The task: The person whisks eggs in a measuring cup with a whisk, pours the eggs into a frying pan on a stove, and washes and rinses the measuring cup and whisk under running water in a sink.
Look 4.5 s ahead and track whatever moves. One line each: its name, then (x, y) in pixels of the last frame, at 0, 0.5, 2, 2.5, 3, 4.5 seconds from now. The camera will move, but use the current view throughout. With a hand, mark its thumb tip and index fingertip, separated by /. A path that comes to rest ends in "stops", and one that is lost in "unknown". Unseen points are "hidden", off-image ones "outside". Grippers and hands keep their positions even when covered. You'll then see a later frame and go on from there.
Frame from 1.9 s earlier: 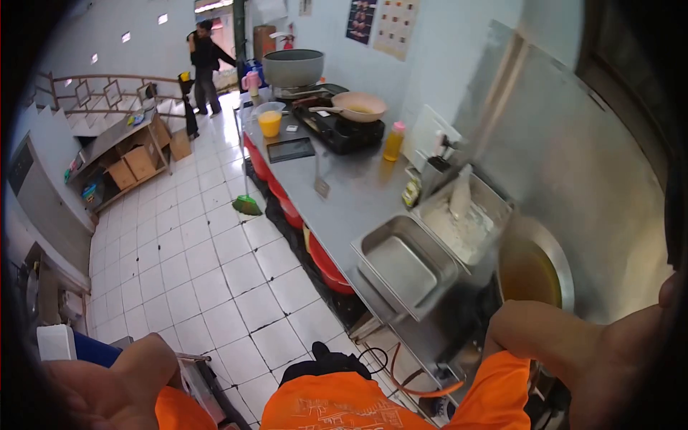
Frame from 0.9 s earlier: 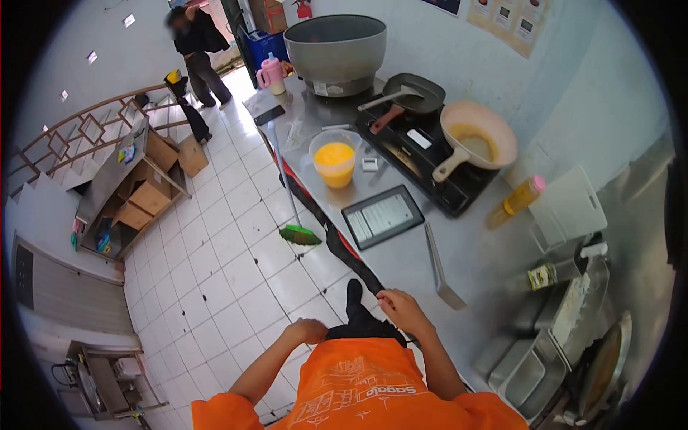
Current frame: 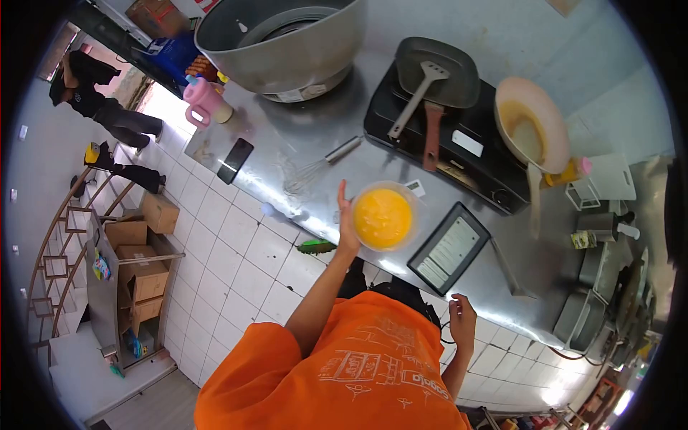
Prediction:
clear plastic measuring cup: (384, 216) (378, 220) (385, 213) (417, 225) (415, 229) (412, 244)
metal wire whisk: (324, 163) (320, 164) (393, 212) (420, 217) (429, 214) (425, 220)
left hand: (345, 205)/(344, 185) (342, 199)/(342, 182) (342, 197)/(334, 181) (354, 206)/(342, 183) (353, 211)/(342, 184) (337, 217)/(339, 188)
right hand: (454, 302)/(454, 298) (327, 156)/(320, 149) (386, 189)/(389, 205) (440, 174)/(443, 206) (444, 167)/(441, 195) (473, 181)/(475, 212)

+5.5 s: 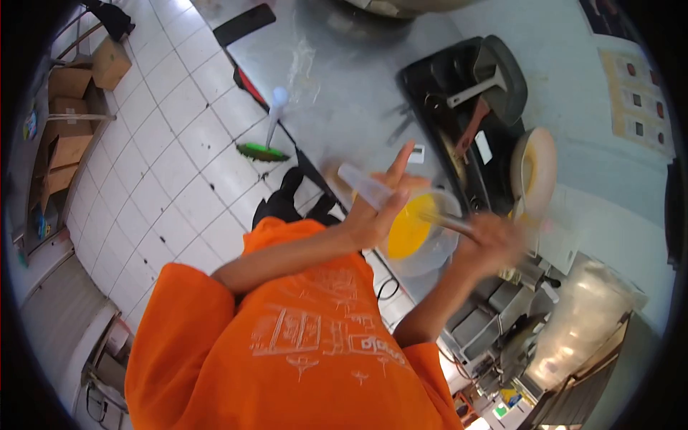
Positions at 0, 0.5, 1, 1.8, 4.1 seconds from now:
clear plastic measuring cup: (417, 228) (418, 224) (417, 228) (429, 233) (553, 158)
metal wire whisk: (441, 219) (426, 225) (423, 237) (424, 242) (586, 192)
left hand: (405, 194)/(404, 149) (406, 170)/(403, 131) (408, 201)/(404, 150) (423, 203)/(416, 155) (595, 155)/(593, 125)
right hand: (510, 213)/(495, 232) (539, 242)/(517, 256) (512, 213)/(493, 231) (528, 263)/(516, 269) (613, 200)/(604, 195)

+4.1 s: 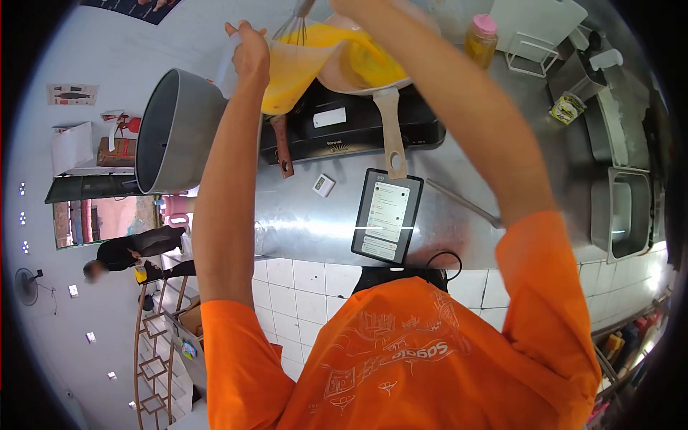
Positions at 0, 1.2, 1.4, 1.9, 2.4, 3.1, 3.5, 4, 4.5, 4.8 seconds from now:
clear plastic measuring cup: (285, 71) (295, 48) (297, 44) outside (352, 3) outside (357, 8) outside outside (339, 4)
metal wire whisk: (301, 15) (383, 9) (398, 10) (413, 10) outside (361, 42) (381, 3) (376, 39) (374, 3) outside

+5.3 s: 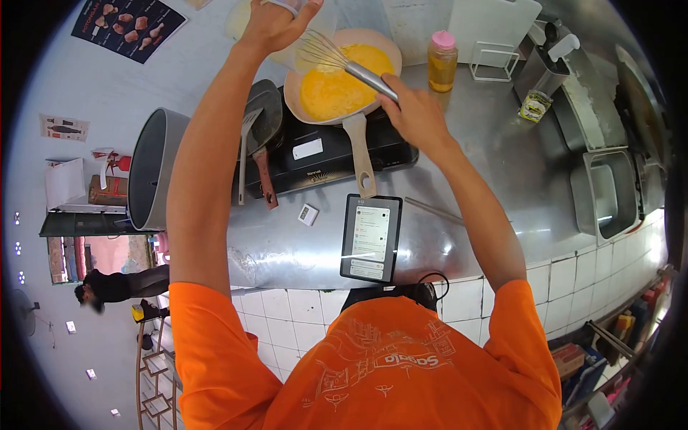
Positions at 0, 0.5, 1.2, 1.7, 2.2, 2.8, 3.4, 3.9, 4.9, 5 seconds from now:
clear plastic measuring cup: (301, 30) (309, 26) (325, 34) (349, 40) (304, 30) (284, 36) (288, 43) (285, 45) (286, 63) (290, 63)
metal wire whisk: (350, 67) (345, 53) (325, 62) (343, 61) (373, 79) (361, 85) (372, 84) (376, 78) (392, 48) (369, 51)
left hand: (320, 1)/outside (334, 2)/outside (353, 10)/outside (367, 16)/outside (364, 30)/(365, 3) (348, 23)/outside (356, 23)/outside (354, 19)/outside (270, 9)/(257, 9) (274, 10)/(261, 10)
right hand: (381, 99)/(385, 84) (367, 82)/(372, 69) (336, 84)/(338, 73) (357, 81)/(364, 73) (401, 101)/(404, 89) (394, 103)/(402, 89) (401, 101)/(412, 92) (404, 97)/(414, 89) (422, 72)/(429, 78) (407, 66)/(416, 67)

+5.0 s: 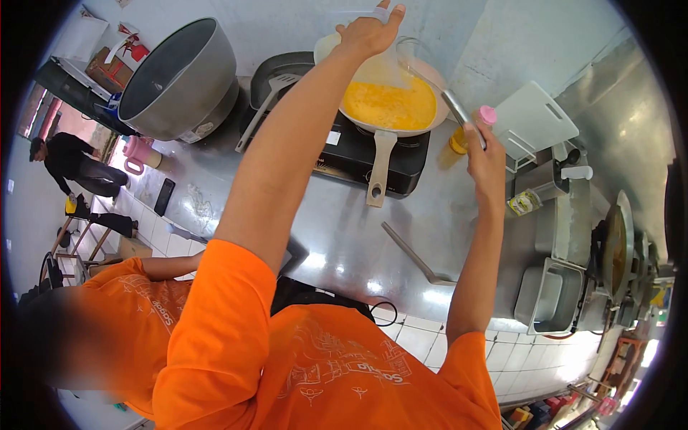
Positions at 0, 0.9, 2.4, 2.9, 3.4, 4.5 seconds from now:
clear plastic measuring cup: (374, 59) (260, 183) outside outside outside outside
metal wire whisk: (445, 95) (264, 226) outside outside outside outside
left hand: (400, 11)/(383, 1) (202, 220)/(206, 183) outside outside outside unknown
right hand: (469, 125)/(469, 128) (281, 260)/(274, 231) outside outside outside unknown

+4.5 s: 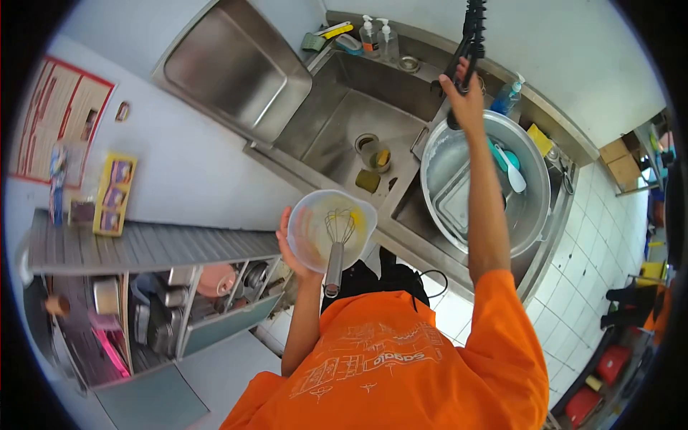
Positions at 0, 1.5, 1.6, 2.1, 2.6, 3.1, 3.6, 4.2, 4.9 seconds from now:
clear plastic measuring cup: (329, 230) (388, 104) (388, 107) (386, 105) (391, 103) (399, 106) (403, 106) (396, 111) (397, 105)
metal wire whisk: (337, 249) (388, 109) (397, 115) (401, 108) (414, 111) (406, 110) (406, 112) (400, 118) (398, 106)
black spring-neck faucet: (471, 45) (405, 11) stops
left hand: (277, 233)/(289, 209) (372, 89)/(384, 91) (373, 89)/(385, 92) (386, 79)/(395, 85) (400, 78)/(407, 85) (400, 85)/(407, 87) (403, 92)/(408, 95) (402, 100)/(406, 101) (394, 79)/(400, 88)
right hand: (440, 81)/(458, 62) (436, 97)/(446, 92) (422, 110)/(433, 107) (396, 112)/(410, 120) (396, 117)/(406, 124) (397, 109)/(406, 118) (401, 110)/(408, 121) (389, 118)/(395, 126) (396, 107)/(404, 115)

